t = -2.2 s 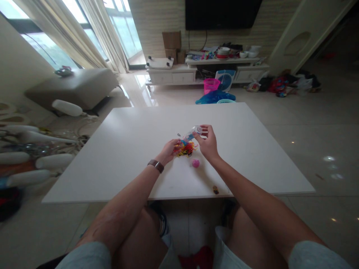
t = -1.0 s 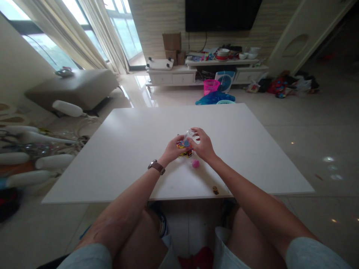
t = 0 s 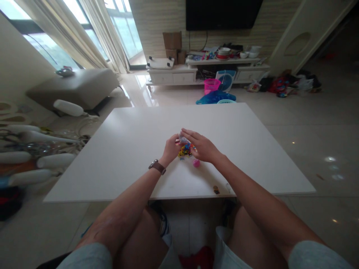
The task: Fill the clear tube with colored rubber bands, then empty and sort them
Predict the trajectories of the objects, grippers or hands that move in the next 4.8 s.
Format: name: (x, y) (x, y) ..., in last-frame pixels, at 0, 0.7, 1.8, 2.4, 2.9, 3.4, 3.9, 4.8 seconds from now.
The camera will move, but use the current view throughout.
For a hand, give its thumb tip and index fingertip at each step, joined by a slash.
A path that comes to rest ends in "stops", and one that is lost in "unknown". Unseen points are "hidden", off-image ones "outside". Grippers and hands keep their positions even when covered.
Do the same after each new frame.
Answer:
clear plastic tube: (183, 140) (173, 132) (199, 127) (201, 130) (199, 132) stops
left hand: (186, 142)/(185, 138) (180, 137)/(177, 132) (192, 155)/(192, 142) (183, 144)/(184, 141) (186, 157)/(187, 143) (183, 143)/(186, 138) (185, 152)/(184, 140) (184, 142)/(183, 142)
right hand: (193, 146)/(180, 130) (196, 144)/(184, 128) (200, 132)/(199, 121) (202, 133)/(201, 122) (199, 134)/(198, 124) (199, 135)/(198, 125) stops

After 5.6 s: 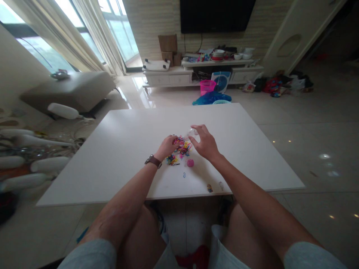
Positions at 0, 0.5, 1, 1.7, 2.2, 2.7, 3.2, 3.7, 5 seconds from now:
clear plastic tube: (191, 134) (192, 134) (195, 125) (210, 127) (210, 136) (211, 137) (214, 140) (212, 139) (216, 136)
left hand: (179, 144)/(179, 143) (183, 151)/(182, 151) (193, 160)/(194, 157) (184, 168)/(185, 169) (187, 160)/(186, 139) (191, 155)/(186, 137) (189, 151)/(186, 142) (179, 146)/(180, 144) (176, 152)/(179, 148)
right hand: (190, 137)/(190, 128) (191, 136)/(190, 128) (199, 126)/(206, 128) (204, 136)/(209, 130) (209, 142)/(211, 136) (209, 143)/(211, 137) (210, 146)/(212, 139) (209, 145)/(210, 139) (196, 146)/(196, 143)

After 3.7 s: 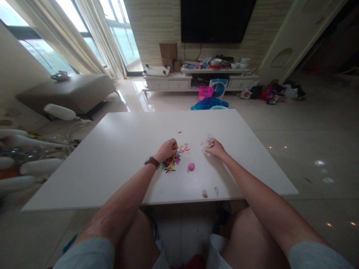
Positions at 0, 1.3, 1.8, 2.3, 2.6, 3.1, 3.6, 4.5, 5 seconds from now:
pink ball-shaped cap: (191, 167) (191, 167) (191, 167) (191, 167) (191, 167) (187, 161) (190, 152) hidden hidden
left hand: (176, 150)/(176, 148) (172, 156)/(176, 152) (172, 150)/(174, 145) (172, 148)/(172, 145) (171, 149)/(172, 147) (186, 157)/(191, 152) (178, 160)/(181, 155) (179, 164)/(185, 155) (186, 172)/(183, 162)
right hand: (206, 150)/(206, 144) (193, 151)/(193, 147) (188, 152)/(187, 148) (183, 152)/(183, 148) (181, 153)/(181, 152) (192, 166)/(190, 163) (194, 158)/(192, 156) (189, 155)/(189, 154) (187, 146)/(186, 143)

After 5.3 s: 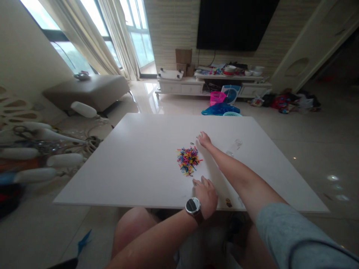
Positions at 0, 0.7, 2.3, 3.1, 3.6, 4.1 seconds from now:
bunch of colored rubber bands: (188, 159) (188, 159) (188, 159) (157, 158) stops
left hand: (216, 194)/(209, 180) (211, 187)/(203, 175) (216, 198)/(213, 191) unknown
right hand: (198, 137)/(198, 133) (194, 145)/(193, 144) (179, 148)/(178, 145) (166, 152)/(165, 147) (182, 162)/(183, 156) (175, 153)/(174, 151)

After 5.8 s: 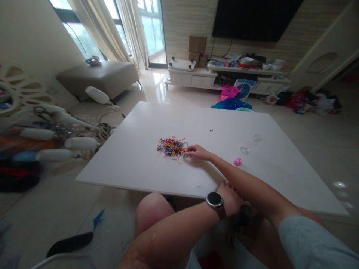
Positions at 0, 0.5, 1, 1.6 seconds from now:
right hand: (185, 155)/(188, 157) (181, 159)/(186, 163) (199, 141)/(198, 139) (212, 131)/(210, 132)

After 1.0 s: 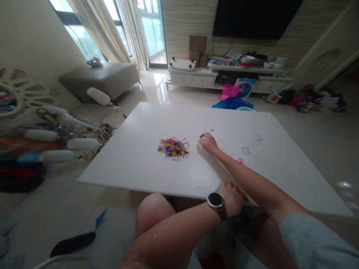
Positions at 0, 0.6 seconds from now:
right hand: (200, 141)/(199, 139) (213, 131)/(211, 132)

